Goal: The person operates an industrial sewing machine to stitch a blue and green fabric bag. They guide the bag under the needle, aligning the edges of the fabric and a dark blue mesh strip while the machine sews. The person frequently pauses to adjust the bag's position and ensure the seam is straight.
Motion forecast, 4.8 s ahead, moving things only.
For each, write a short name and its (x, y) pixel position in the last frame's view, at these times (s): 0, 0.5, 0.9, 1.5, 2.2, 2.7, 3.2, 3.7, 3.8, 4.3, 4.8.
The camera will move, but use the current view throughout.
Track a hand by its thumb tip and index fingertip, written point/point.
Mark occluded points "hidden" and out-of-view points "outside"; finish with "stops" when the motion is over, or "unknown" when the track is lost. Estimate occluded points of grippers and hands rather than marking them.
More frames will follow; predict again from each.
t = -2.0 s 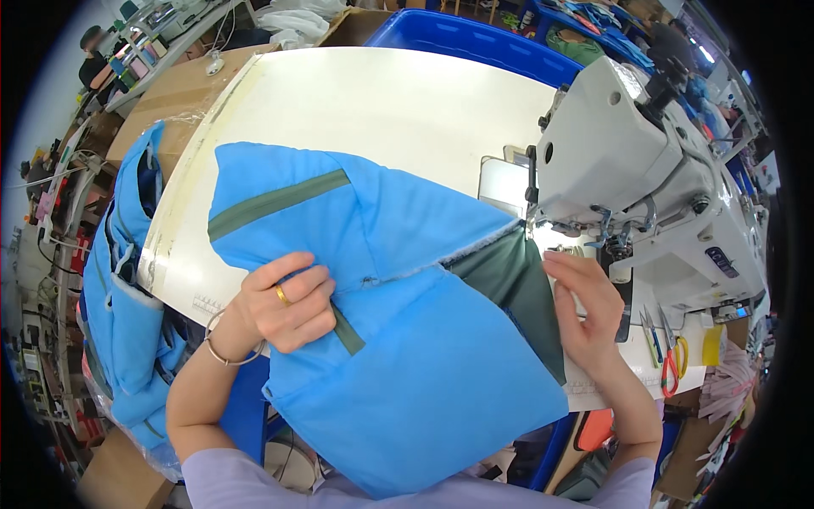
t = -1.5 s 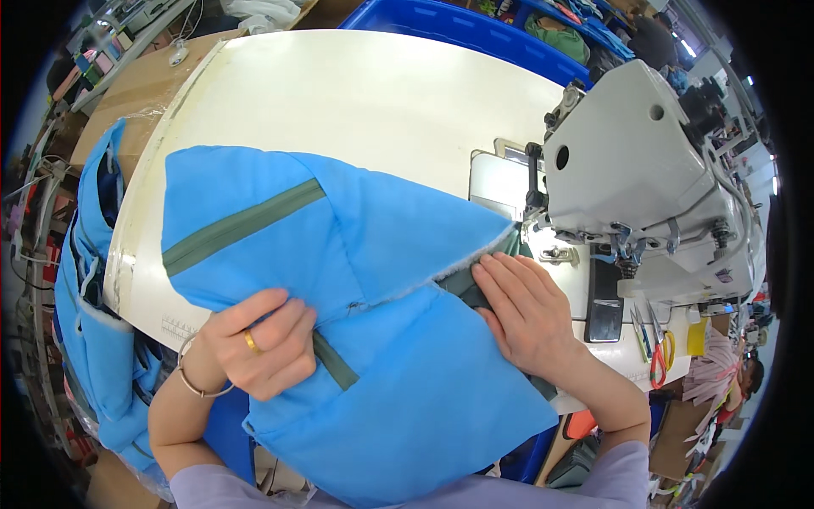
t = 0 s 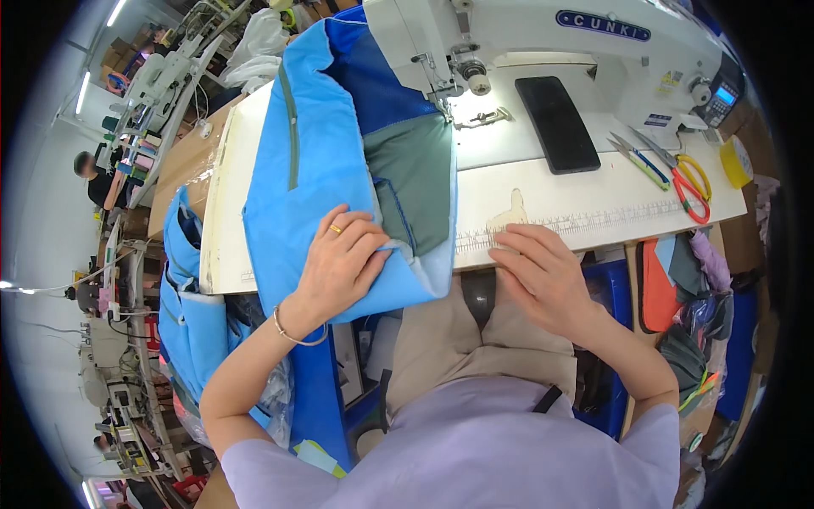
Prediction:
blue and green fabric bag: (350, 178) (351, 207) (360, 179) (370, 181) (368, 182) (359, 171) (357, 139) (354, 141) (352, 139) (315, 259) (360, 280)
left hand: (382, 256)/(387, 241) (395, 376)/(391, 369) (449, 212)/(433, 203) (440, 217)/(419, 217) (438, 224)/(453, 205) (444, 219)/(464, 196) (433, 164)/(454, 151) (286, 149)/(282, 161) (281, 134)/(285, 148) (165, 357)/(155, 336) (388, 196)/(396, 165)
right hand: (506, 272)/(499, 251) (465, 277)/(456, 254) (462, 274)/(452, 256) (461, 285)/(454, 267) (468, 290)/(462, 273) (487, 277)/(472, 259) (481, 215)/(468, 202) (460, 159)/(445, 140) (443, 148)/(441, 140) (426, 357)/(389, 308) (419, 399)/(403, 388)

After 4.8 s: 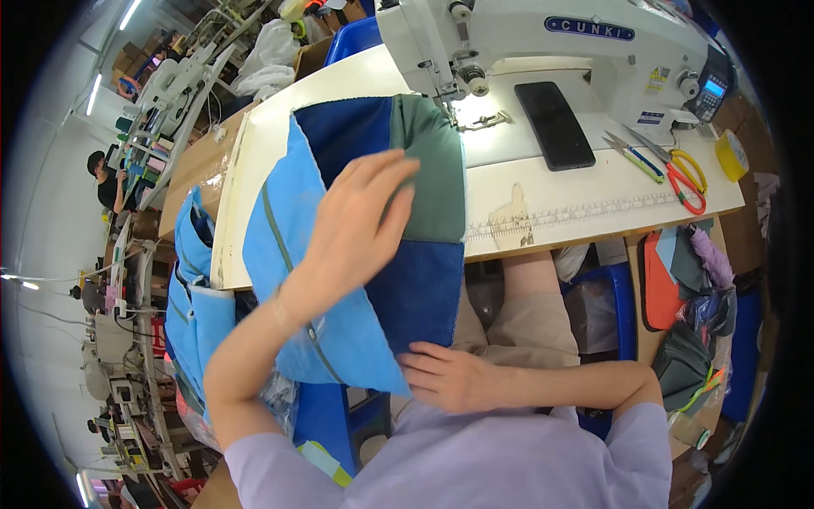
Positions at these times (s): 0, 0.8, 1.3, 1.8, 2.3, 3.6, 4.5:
blue and green fabric bag: (369, 274) (386, 206) (375, 196) (379, 193) (374, 201) (374, 175) (370, 153)
left hand: (397, 188)/(404, 161) (403, 143)/(401, 112) (434, 199)/(463, 179) (442, 217)/(448, 214) (438, 221)/(458, 198) (448, 186)/(458, 166) (435, 168)/(455, 145)
right hand: (425, 391)/(409, 380) (456, 309)/(456, 290) (428, 336)/(445, 348) (432, 340)/(456, 348) (435, 344)/(453, 353) (448, 326)/(444, 322) (454, 274)/(439, 315)

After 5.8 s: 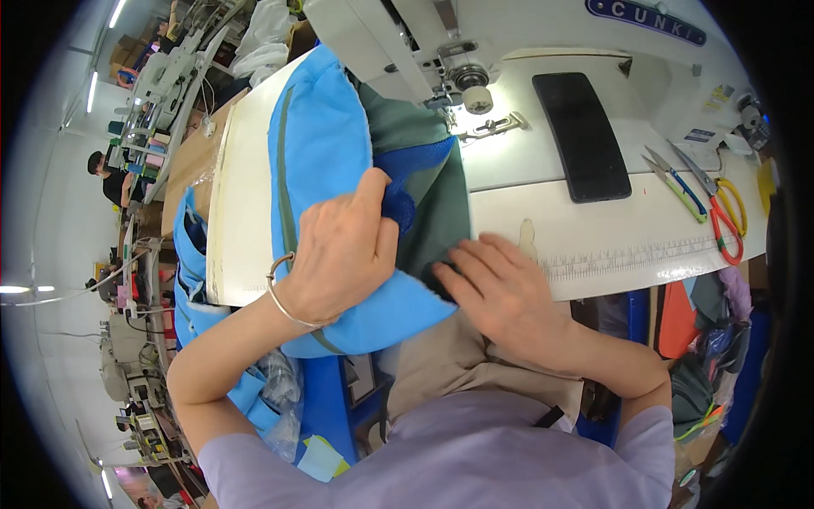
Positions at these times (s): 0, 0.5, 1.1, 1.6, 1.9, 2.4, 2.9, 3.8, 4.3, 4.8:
blue and green fabric bag: (362, 185) (371, 184) (365, 169) (374, 190) (373, 202) (358, 190) (363, 170) (358, 174) (356, 172) (349, 155)
left hand: (382, 218)/(375, 199) (358, 220)/(368, 166) (304, 211)/(321, 175) (379, 256)/(431, 214) (404, 279)/(450, 238) (436, 284)/(464, 235) (446, 251)/(467, 208) (419, 320)/(422, 297) (395, 235)/(387, 221) (386, 168)/(408, 135)
right hand: (464, 296)/(445, 265) (430, 319)/(425, 278) (367, 289)/(380, 263) (451, 306)/(445, 274) (470, 305)/(466, 280) (488, 294)/(486, 275) (494, 266)/(482, 246) (464, 274)/(446, 256) (471, 297)/(469, 279) (474, 301)/(476, 283)

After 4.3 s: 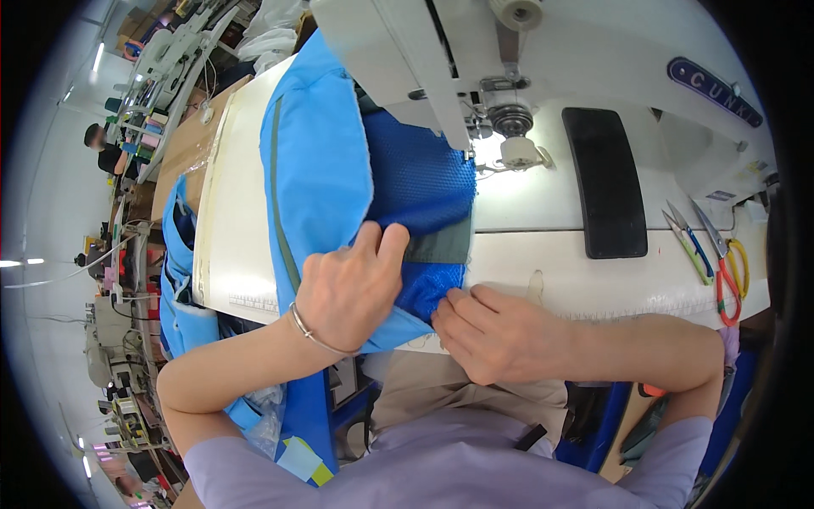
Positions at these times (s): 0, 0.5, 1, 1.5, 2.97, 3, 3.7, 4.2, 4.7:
blue and green fabric bag: (356, 191) (350, 172) (359, 148) (354, 178) (358, 169) (358, 162) (346, 141) (351, 154) (350, 156)
left hand: (393, 264)/(386, 250) (390, 189)/(418, 156) (382, 194)/(414, 157) (408, 230)/(436, 216) (455, 258)/(471, 227) (455, 252)/(471, 222) (434, 203)/(437, 183) (443, 204)/(455, 177) (435, 190)/(452, 176)
right hand: (466, 335)/(467, 317) (468, 339)/(473, 321) (460, 337)/(466, 319) (463, 335)/(472, 323) (482, 317)/(475, 294) (483, 311)/(473, 287) (474, 282)/(462, 251) stops

